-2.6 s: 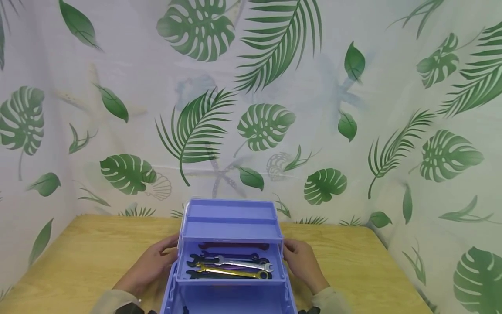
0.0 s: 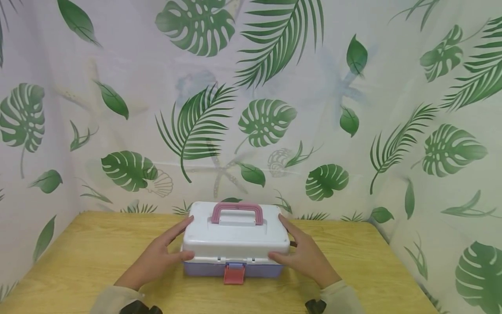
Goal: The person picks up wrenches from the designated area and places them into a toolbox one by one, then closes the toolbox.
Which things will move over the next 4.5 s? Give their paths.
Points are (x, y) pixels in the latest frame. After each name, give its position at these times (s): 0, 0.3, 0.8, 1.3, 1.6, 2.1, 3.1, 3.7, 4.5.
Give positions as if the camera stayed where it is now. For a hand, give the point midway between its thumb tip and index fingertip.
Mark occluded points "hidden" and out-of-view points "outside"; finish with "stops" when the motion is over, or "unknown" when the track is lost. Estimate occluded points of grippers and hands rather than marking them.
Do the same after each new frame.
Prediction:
left hand: (207, 227) (207, 227) (207, 228) (208, 225) (211, 222) (227, 238) (225, 240) stops
right hand: (280, 227) (280, 227) (279, 227) (280, 228) (282, 222) (249, 284) (252, 254) (247, 257) (241, 253)

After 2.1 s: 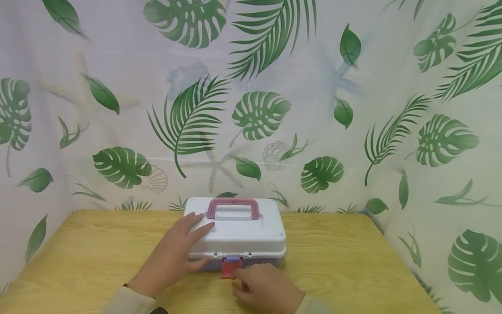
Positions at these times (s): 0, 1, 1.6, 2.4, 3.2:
left hand: (223, 233) (221, 235) (221, 235) (219, 235) (208, 214)
right hand: (246, 278) (248, 248) (243, 251) (237, 248) (272, 225)

